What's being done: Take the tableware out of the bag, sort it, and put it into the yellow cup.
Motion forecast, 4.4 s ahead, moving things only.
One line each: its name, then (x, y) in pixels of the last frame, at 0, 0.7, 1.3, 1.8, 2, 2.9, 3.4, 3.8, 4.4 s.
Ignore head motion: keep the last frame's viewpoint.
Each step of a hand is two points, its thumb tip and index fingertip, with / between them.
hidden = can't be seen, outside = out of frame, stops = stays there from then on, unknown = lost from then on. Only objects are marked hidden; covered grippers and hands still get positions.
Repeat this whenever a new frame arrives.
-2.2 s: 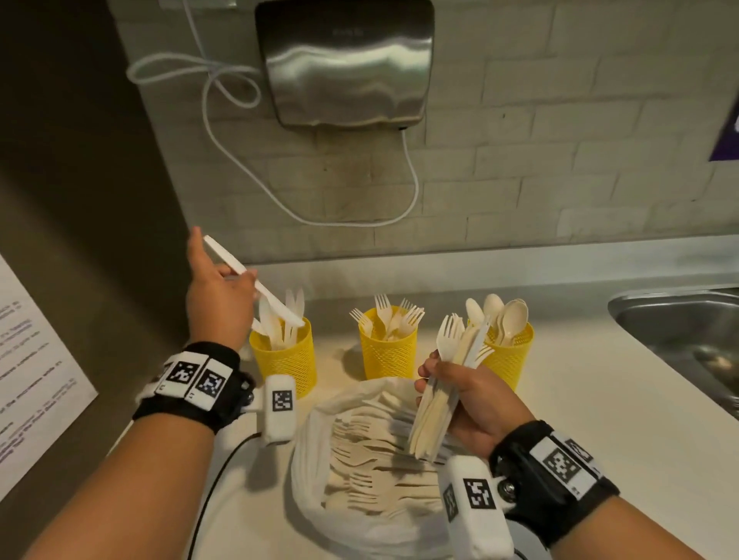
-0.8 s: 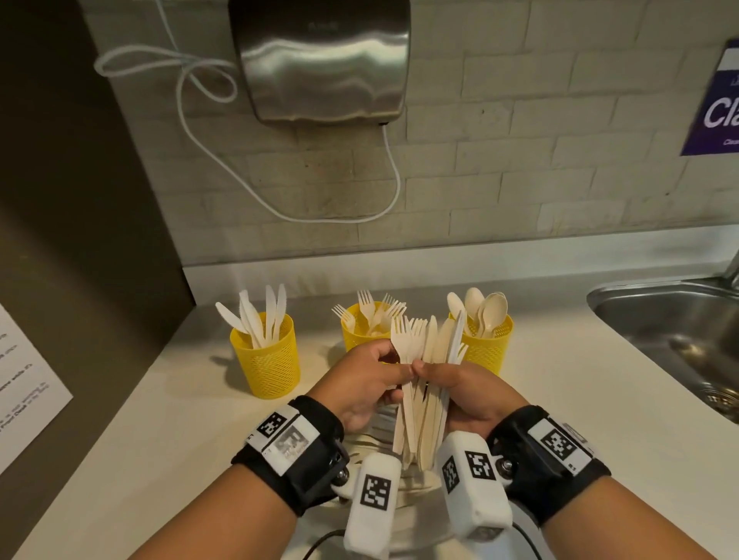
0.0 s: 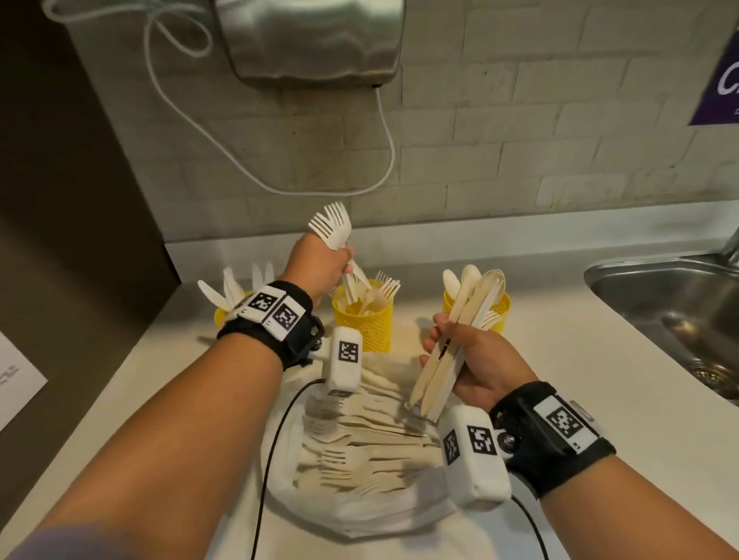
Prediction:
bunch of mixed plastic cutlery: (457, 344) (420, 349) (380, 344) hidden hidden hidden hidden hidden hidden
bunch of plastic knives: hidden hidden hidden (242, 242) (204, 238) (249, 294) stops
white plastic fork: hidden (446, 324) (402, 327) (415, 269) (392, 246) hidden hidden hidden hidden
left hand: (348, 253)/(352, 249) (431, 368)/(422, 364) (398, 356)/(402, 347) (273, 259)/(272, 261) (230, 248)/(226, 249) (299, 548)/(325, 484) unknown
right hand: (434, 327)/(434, 320) (403, 315)/(394, 319) (378, 329)/(356, 330) (405, 272)/(387, 250) (380, 243)/(374, 221) (371, 485)/(363, 417) unknown

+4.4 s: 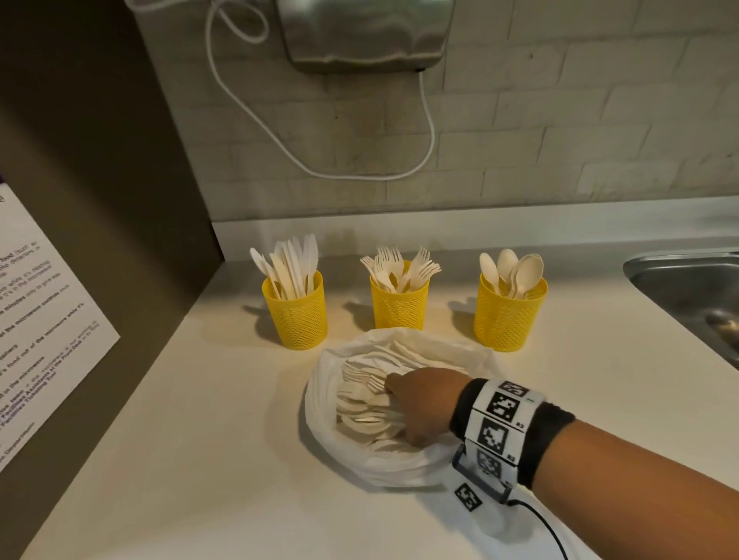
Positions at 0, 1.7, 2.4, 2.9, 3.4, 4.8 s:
bunch of mixed plastic cutlery: hidden hidden (448, 326) (461, 321) (495, 311) (563, 322)
pair of plastic forks: hidden hidden (429, 315) (419, 317) (394, 258) hidden

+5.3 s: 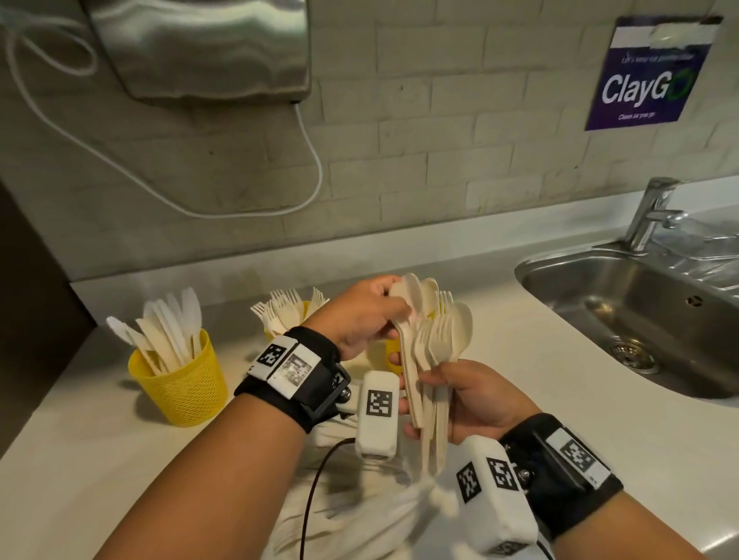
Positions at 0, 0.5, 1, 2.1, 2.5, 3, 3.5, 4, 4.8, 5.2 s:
bunch of mixed plastic cutlery: (435, 367) (495, 367) (411, 372) hidden hidden hidden hidden hidden hidden hidden
bunch of plastic spoons: (410, 335) (397, 266) hidden hidden hidden hidden hidden hidden hidden hidden
bunch of plastic forks: hidden hidden hidden (264, 263) (290, 318) hidden hidden hidden hidden hidden
cream plastic spoon: hidden hidden hidden (420, 347) (468, 290) (430, 297) hidden hidden hidden hidden
left hand: (409, 313)/(423, 293) (384, 246)/(389, 229) (423, 360)/(420, 355) (265, 253)/(261, 242) (270, 271)/(240, 233) unknown
right hand: (416, 383)/(388, 367) (476, 360)/(459, 340) (394, 394)/(372, 362) (384, 334)/(384, 332) (452, 288)/(442, 274) unknown

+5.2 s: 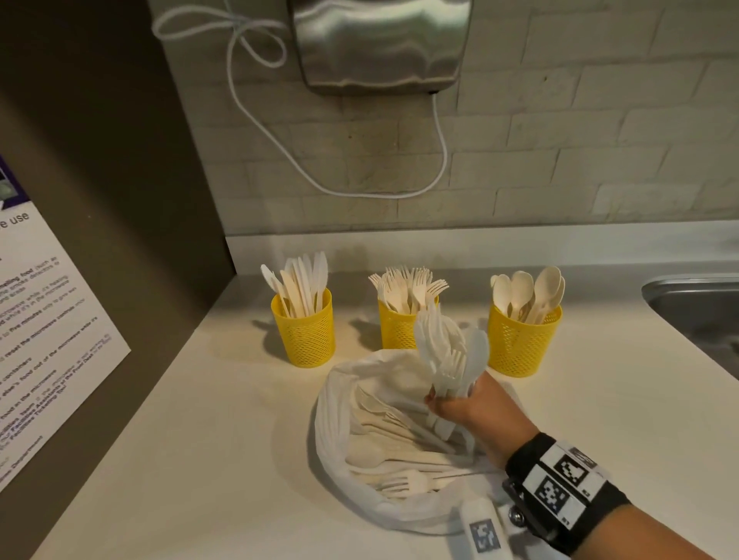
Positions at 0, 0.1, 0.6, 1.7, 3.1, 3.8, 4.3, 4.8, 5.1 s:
bunch of mixed plastic cutlery: hidden hidden hidden (497, 356) (467, 352) (427, 364) (419, 357) (455, 350) (461, 349)
bunch of plastic knives: hidden hidden hidden hidden hidden hidden (388, 340) (267, 229) (299, 283)
cream plastic spoon: hidden hidden hidden hidden hidden (447, 340) (447, 334) (486, 328) (491, 328)

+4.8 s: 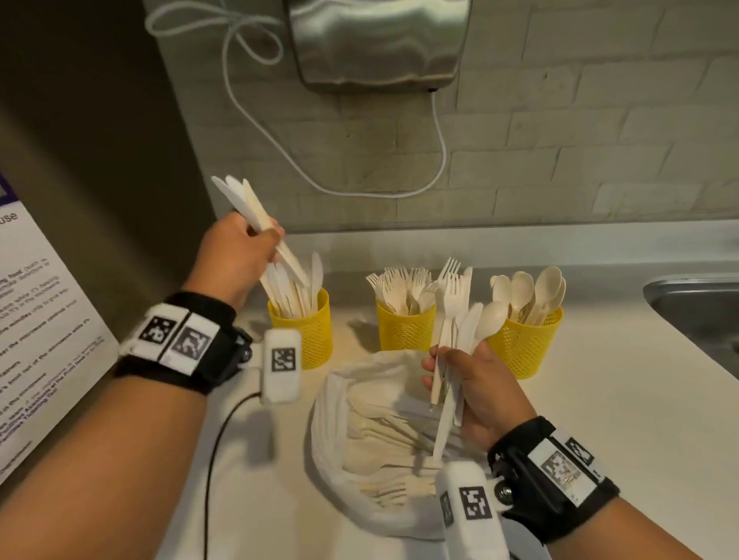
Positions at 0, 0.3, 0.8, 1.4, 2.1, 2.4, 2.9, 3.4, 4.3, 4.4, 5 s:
bunch of mixed plastic cutlery: (454, 352) (459, 351) (445, 355) (488, 355) (456, 352) (448, 354) hidden hidden hidden hidden hidden
bunch of plastic knives: (261, 229) (296, 284) (294, 286) hidden hidden hidden hidden hidden hidden hidden hidden
bunch of plastic forks: hidden hidden (411, 329) (401, 251) (407, 283) (407, 283) hidden hidden hidden hidden hidden
bunch of plastic knives: hidden hidden hidden hidden hidden hidden (386, 333) (293, 224) (294, 285) stops
cream plastic spoon: (485, 329) (490, 329) (468, 333) (519, 333) (480, 331) (471, 333) (438, 353) (578, 263) hidden hidden hidden
left hand: (281, 227)/(284, 225) (309, 286)/(289, 287) (436, 342)/(441, 344) (416, 265)/(415, 260) (398, 288)/(402, 267) (436, 316)/(436, 314) (398, 324)/(401, 323) (315, 214)/(305, 217) unknown
right hand: (437, 347)/(435, 339) (441, 352)/(441, 341) (428, 363)/(417, 342) (471, 344)/(468, 341) (441, 346)/(436, 342) (431, 358)/(422, 344) (426, 339)/(401, 341) (564, 258)/(561, 250) unknown

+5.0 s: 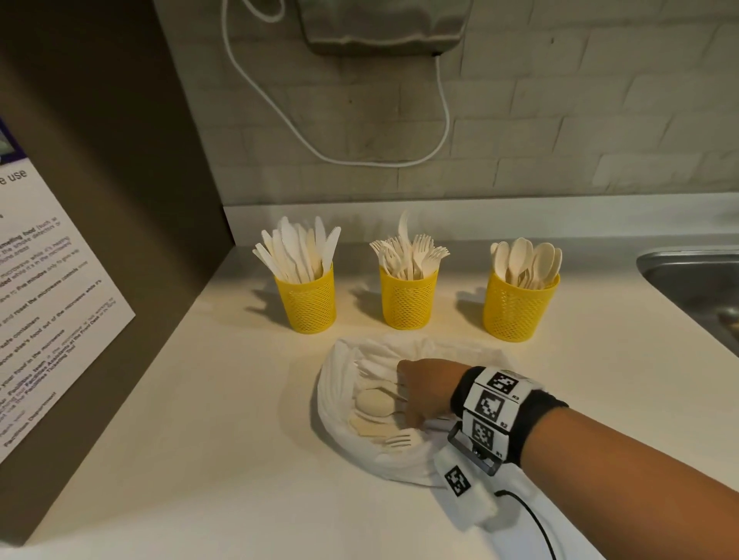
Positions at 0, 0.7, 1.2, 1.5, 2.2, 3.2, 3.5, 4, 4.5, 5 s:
bunch of mixed plastic cutlery: hidden hidden hidden hidden hidden (457, 322) (487, 319) (543, 315) (570, 333) (491, 330)
bunch of plastic spoons: hidden hidden hidden hidden hidden (424, 315) (420, 308) (433, 206) (531, 266) hidden

